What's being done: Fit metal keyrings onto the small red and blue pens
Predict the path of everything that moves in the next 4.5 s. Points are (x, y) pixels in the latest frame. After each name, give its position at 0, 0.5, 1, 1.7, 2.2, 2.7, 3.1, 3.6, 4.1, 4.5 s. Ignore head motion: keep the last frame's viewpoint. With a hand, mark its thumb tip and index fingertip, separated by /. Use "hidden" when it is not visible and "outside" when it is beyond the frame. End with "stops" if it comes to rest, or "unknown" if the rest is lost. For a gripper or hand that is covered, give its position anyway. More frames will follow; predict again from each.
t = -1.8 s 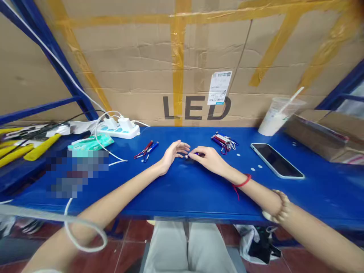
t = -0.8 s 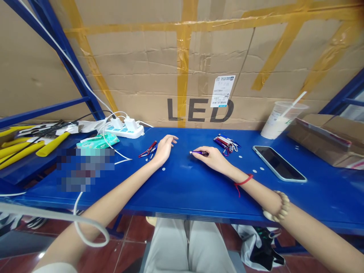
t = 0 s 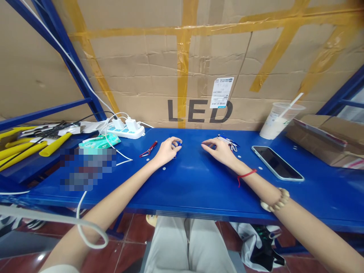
blue pen with keyring: (177, 144) (190, 154) (195, 149) (197, 149) (196, 151) stops
left hand: (180, 147)/(181, 142) (193, 149)/(187, 151) (182, 146)/(184, 143) (178, 148)/(181, 146) (178, 140)/(190, 142) stops
right hand: (203, 145)/(201, 145) (192, 154)/(188, 158) (195, 151)/(190, 148) (195, 148)/(189, 149) (193, 150)/(190, 153) (191, 154)/(189, 155) (192, 153)/(188, 154) (190, 155)/(189, 154) (192, 153)/(188, 152) (192, 153)/(188, 150)

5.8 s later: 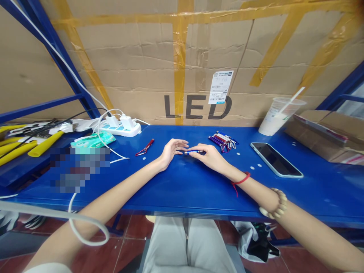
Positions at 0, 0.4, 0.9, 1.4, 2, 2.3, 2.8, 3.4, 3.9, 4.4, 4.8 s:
blue pen with keyring: (193, 152) (199, 145) (214, 141) hidden hidden hidden hidden hidden hidden hidden hidden
red pen with keyring: (148, 146) (148, 146) (167, 146) (186, 146) (195, 148) (196, 149) (196, 150) (195, 151) stops
left hand: (178, 139)/(189, 143) (169, 140)/(174, 134) (150, 145)/(151, 141) (189, 147)/(187, 144) (182, 137)/(185, 140) (182, 138)/(191, 144) stops
right hand: (189, 153)/(186, 151) (199, 146)/(195, 142) (215, 144)/(212, 139) (188, 151)/(185, 138) (192, 148)/(186, 147) (191, 150)/(187, 149) stops

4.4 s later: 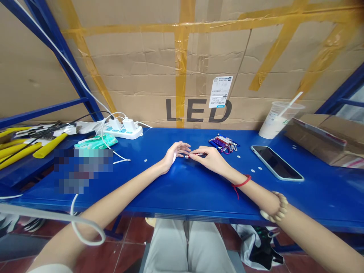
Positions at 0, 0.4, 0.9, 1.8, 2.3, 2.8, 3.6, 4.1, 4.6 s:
bunch of red and blue pens: (224, 143) (224, 143) (224, 143) (212, 149) (168, 155) (164, 154) (158, 152) stops
blue pen with keyring: hidden hidden hidden hidden hidden hidden (187, 146) (194, 150) (183, 152)
left hand: (182, 140)/(191, 147) (182, 140)/(191, 147) (181, 140)/(189, 146) (176, 138)/(182, 141) (168, 134)/(171, 136) (158, 128)/(163, 129) (190, 146)/(193, 146) (191, 147)/(191, 152) (189, 148)/(190, 153)
right hand: (190, 155)/(187, 156) (190, 154)/(188, 154) (195, 151)/(191, 152) (198, 146)/(206, 137) (155, 156)/(159, 143) (169, 142)/(170, 144) (194, 148)/(188, 145) (195, 153)/(188, 149) (192, 160)/(186, 145)

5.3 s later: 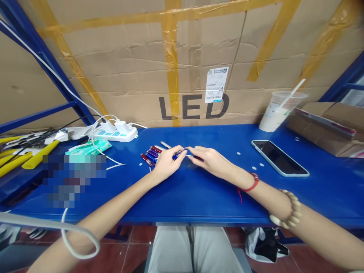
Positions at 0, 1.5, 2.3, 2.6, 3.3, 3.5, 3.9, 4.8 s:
blue pen with keyring: (179, 155) (185, 157) (189, 153) (187, 158) (185, 158) (183, 156) (182, 158) (186, 156)
silver pen with keyring: (166, 145) (166, 145) (166, 145) (166, 145) (166, 145) (166, 145) (166, 145) (174, 150)
left hand: (186, 151)/(185, 156) (192, 158)/(190, 152) (193, 154)/(191, 151) (195, 156)/(194, 153) (186, 157)/(192, 158) (184, 155)/(190, 154) (184, 159)/(188, 152) (161, 146)/(168, 145)
right hand: (190, 158)/(185, 153) (194, 142)/(192, 147) (191, 147)/(190, 148) (197, 140)/(195, 142) (199, 149)/(197, 151) (197, 148)/(195, 149) (197, 154)/(192, 153) (192, 163)/(187, 163)

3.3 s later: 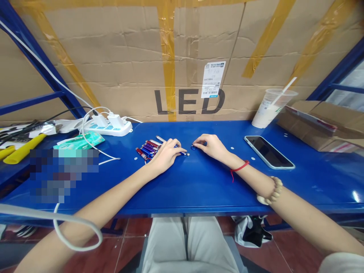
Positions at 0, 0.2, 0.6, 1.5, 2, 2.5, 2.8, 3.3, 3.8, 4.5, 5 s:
blue pen with keyring: (180, 152) (179, 150) (178, 152) (182, 150) (184, 148) (184, 148) (186, 145) hidden hidden hidden hidden
silver pen with keyring: (161, 139) (161, 139) (161, 139) (169, 145) (172, 146) (172, 146) (170, 145) (179, 141) (179, 143) (179, 147) (181, 154)
left hand: (181, 152)/(187, 152) (180, 149)/(185, 148) (180, 153)/(184, 146) (157, 140)/(163, 140) (166, 141)/(171, 140) (166, 146)/(168, 144) (167, 144)/(169, 143) (179, 143)/(183, 139) (181, 142)/(181, 143) (184, 145)/(183, 148) (189, 155)/(191, 153)
right hand: (194, 144)/(192, 145) (193, 142)/(191, 144) (192, 148)/(188, 147) (187, 157)/(183, 157) (192, 148)/(185, 148) (191, 149)/(185, 150) (191, 150)/(187, 150) (183, 148)/(178, 138) (187, 146)/(181, 140) (186, 150)/(187, 154) (186, 142)/(183, 146)

